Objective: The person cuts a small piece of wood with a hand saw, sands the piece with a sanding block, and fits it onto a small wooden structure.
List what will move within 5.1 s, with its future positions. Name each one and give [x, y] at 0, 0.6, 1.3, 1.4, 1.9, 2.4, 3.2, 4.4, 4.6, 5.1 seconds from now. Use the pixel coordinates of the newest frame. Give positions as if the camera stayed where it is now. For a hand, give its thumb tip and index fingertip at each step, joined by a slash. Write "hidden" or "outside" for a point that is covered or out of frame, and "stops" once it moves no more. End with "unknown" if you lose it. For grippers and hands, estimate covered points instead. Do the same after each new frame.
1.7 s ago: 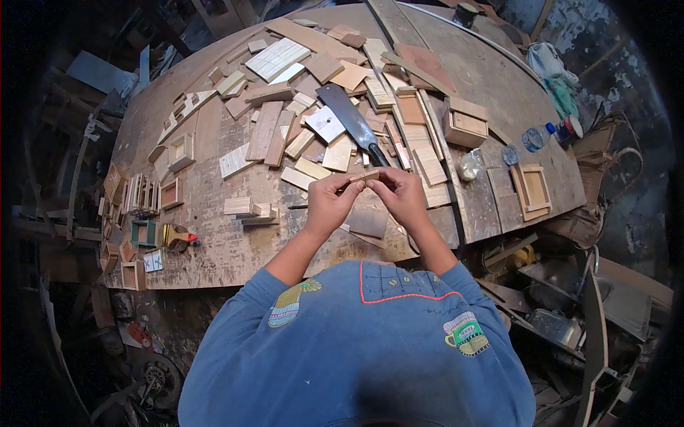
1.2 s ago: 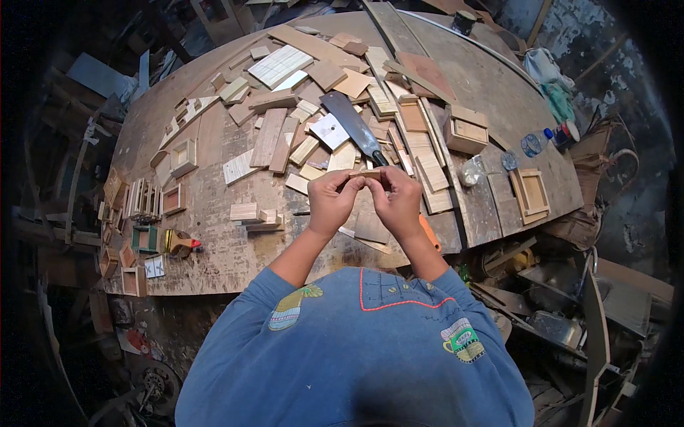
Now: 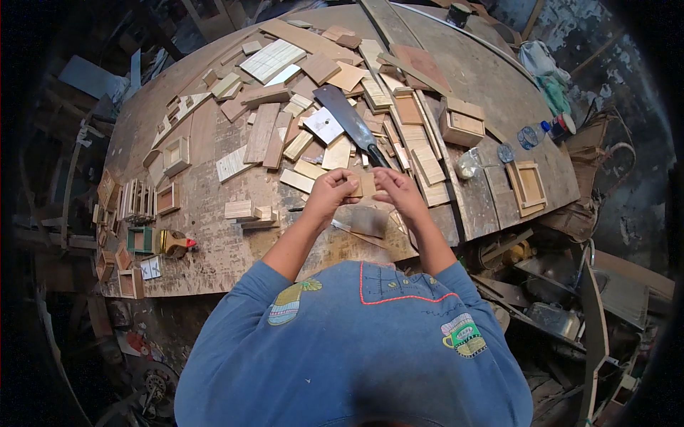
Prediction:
hand saw with black and orange handle: [368, 144] [375, 140] [366, 232] [358, 260] [333, 293] [337, 301] [335, 301] [328, 301] [328, 300] [331, 310]
small thin wood piece: [354, 187] [334, 180] [332, 210] [332, 223] [329, 244] [334, 244] [338, 241] [337, 244] [337, 243] [334, 257]
left hand: [355, 181]/[357, 178] [324, 187]/[332, 175] [322, 204]/[329, 204] [325, 217]/[330, 217] [329, 240]/[330, 234] [332, 236]/[329, 232] [333, 232]/[332, 231] [326, 238]/[329, 235] [328, 237]/[331, 233] [327, 253]/[325, 249]
right hand: [372, 184]/[370, 176] [396, 176]/[395, 161] [364, 288]/[372, 272] [352, 309]/[357, 294] [335, 333]/[335, 324] [339, 336]/[347, 323] [339, 339]/[350, 329] [328, 340]/[341, 329] [328, 338]/[339, 328] [332, 346]/[343, 337]

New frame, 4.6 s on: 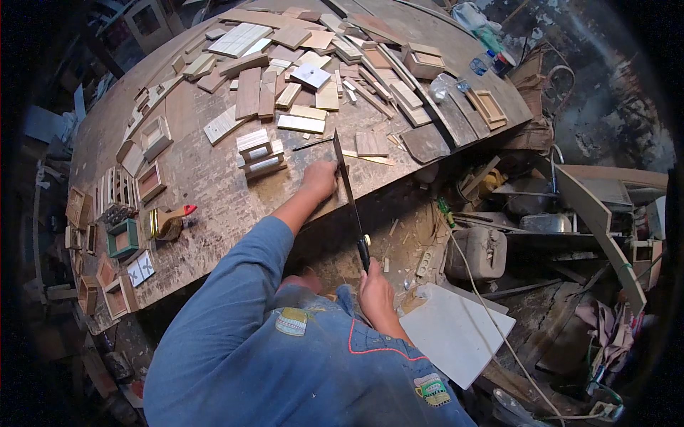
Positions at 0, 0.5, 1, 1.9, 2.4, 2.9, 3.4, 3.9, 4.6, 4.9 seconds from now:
hand saw with black and orange handle: [358, 222] [361, 237] [359, 238] [354, 228] [355, 232] [356, 239] [354, 233] [346, 213] [349, 201] [370, 184]
small thin wood piece: [342, 179] [344, 191] [344, 189] [345, 201] [345, 203] [345, 203] [345, 200] [343, 199] [347, 197] [345, 194]
left hand: [332, 176]/[333, 172] [335, 189]/[333, 186] [337, 192]/[336, 184] [341, 210]/[336, 205] [338, 210]/[335, 204] [337, 211]/[336, 204] [338, 209]/[335, 204] [338, 208]/[335, 201] [344, 207]/[338, 200] [348, 205]/[345, 181]
right hand: [364, 274]/[372, 259] [368, 286]/[376, 271] [366, 288]/[374, 273] [361, 273]/[368, 257] [362, 277]/[370, 260] [361, 275]/[368, 260] [358, 272]/[367, 257] [354, 255]/[362, 241] [358, 237]/[365, 222] [369, 231]/[377, 215]

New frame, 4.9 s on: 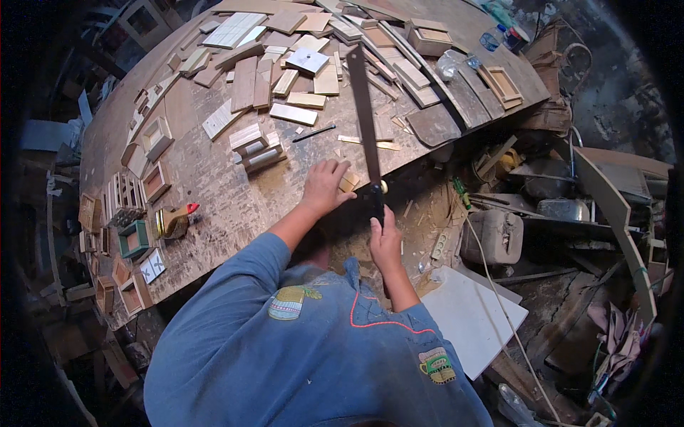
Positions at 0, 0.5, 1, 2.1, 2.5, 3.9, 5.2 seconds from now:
hand saw with black and orange handle: [373, 171] [380, 213] [364, 220] [360, 222] [358, 217] [355, 208] [355, 183]
small thin wood piece: [348, 181] [346, 181] [338, 188] [340, 192] [341, 189] stops
left hand: [352, 193]/[348, 169] [339, 186]/[348, 175] [337, 184]/[328, 181] [339, 197]/[338, 189] [338, 192]/[337, 186] [339, 193]/[336, 186] [339, 184]/[336, 176]
right hand: [373, 220]/[382, 204] [384, 258]/[389, 243] [372, 265]/[377, 252] [371, 267]/[378, 253] [368, 263]/[376, 251] [365, 252]/[372, 240] [362, 225]/[368, 215]

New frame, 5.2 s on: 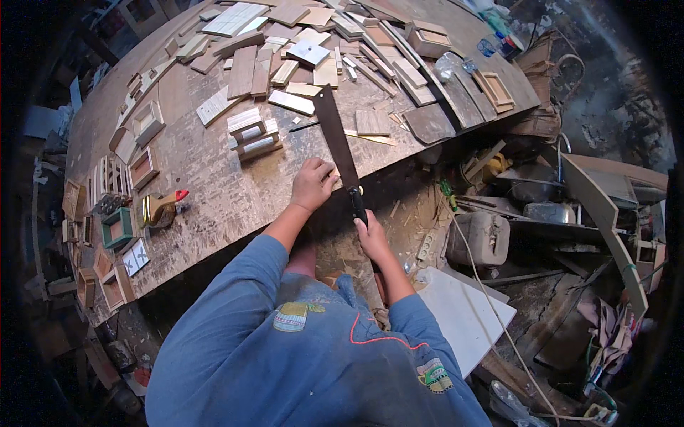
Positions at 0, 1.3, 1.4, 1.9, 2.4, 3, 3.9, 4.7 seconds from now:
hand saw with black and orange handle: [351, 178] [355, 206] [354, 211] [358, 220] [356, 221] [346, 190] [350, 191] [358, 216]
dark pencil: [306, 125] [306, 125] [306, 125] [309, 113] [323, 118] stops
left hand: [335, 178]/[332, 169] [335, 173]/[332, 166] [333, 176]/[330, 169] [312, 142]/[303, 114] [335, 185]/[331, 174] stops
right hand: [356, 221]/[361, 211] [362, 253]/[369, 242] [364, 257]/[370, 245] [364, 269]/[371, 259] [363, 272]/[370, 259] [356, 238]/[362, 229] [355, 238]/[362, 228] [364, 255]/[371, 247]

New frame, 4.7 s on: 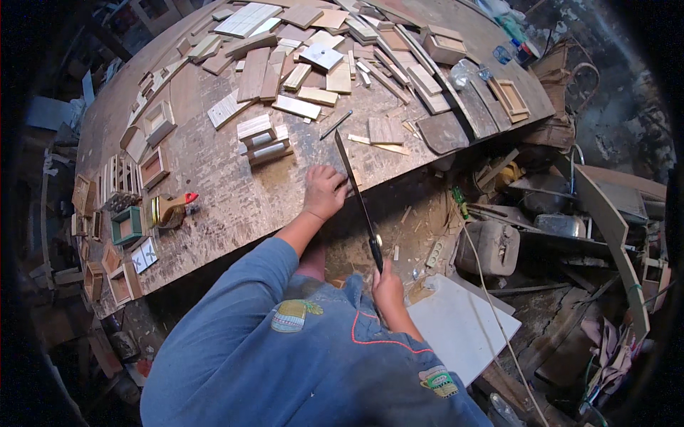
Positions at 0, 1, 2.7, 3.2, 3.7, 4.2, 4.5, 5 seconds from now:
hand saw with black and orange handle: [369, 223] [364, 196] [387, 95] stops
small thin wood piece: [352, 180] [350, 184] [355, 166] [368, 165] [376, 170] [378, 178] [379, 188] [385, 183]
left hand: [347, 188]/[345, 181] [349, 182]/[345, 173] [348, 157]/[344, 167] [362, 166]/[361, 168] [372, 172]/[373, 172] [371, 176]/[371, 178] [373, 175]/[376, 187] [379, 180]/[378, 186]
right hand: [373, 262]/[380, 254] [371, 237]/[378, 228] [362, 156]/[365, 153] [371, 165]/[375, 161] [380, 172]/[385, 165] [384, 186]/[389, 172] [391, 185]/[384, 176] [390, 186]/[390, 174]

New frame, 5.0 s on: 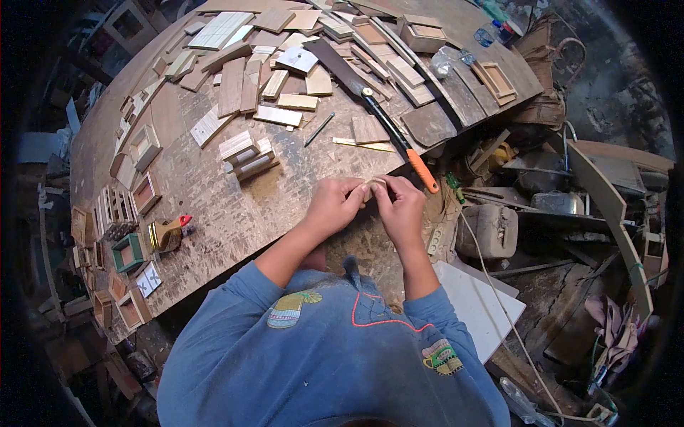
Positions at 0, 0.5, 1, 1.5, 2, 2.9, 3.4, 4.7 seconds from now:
small thin wood piece: [371, 186] [370, 176] [366, 194] [362, 200] [353, 184] [327, 163] [342, 119] [372, 80]
small wooden structure with white square top: [297, 60] [297, 60] [297, 60] [297, 60] [297, 60] [297, 60] [297, 60] [312, 67]
left hand: [364, 185]/[364, 190] [369, 186]/[371, 169] [358, 184]/[363, 188] [355, 186]/[363, 196] [340, 179]/[347, 182] [325, 148]/[343, 152] [332, 115]/[351, 121] [308, 58]/[307, 55]
right hand: [376, 189]/[375, 177] [372, 196]/[380, 165] [376, 192]/[370, 185] [377, 190]/[366, 191] [363, 171]/[355, 169] [331, 158]/[331, 152] [338, 120]/[337, 118] [376, 83]/[371, 78]

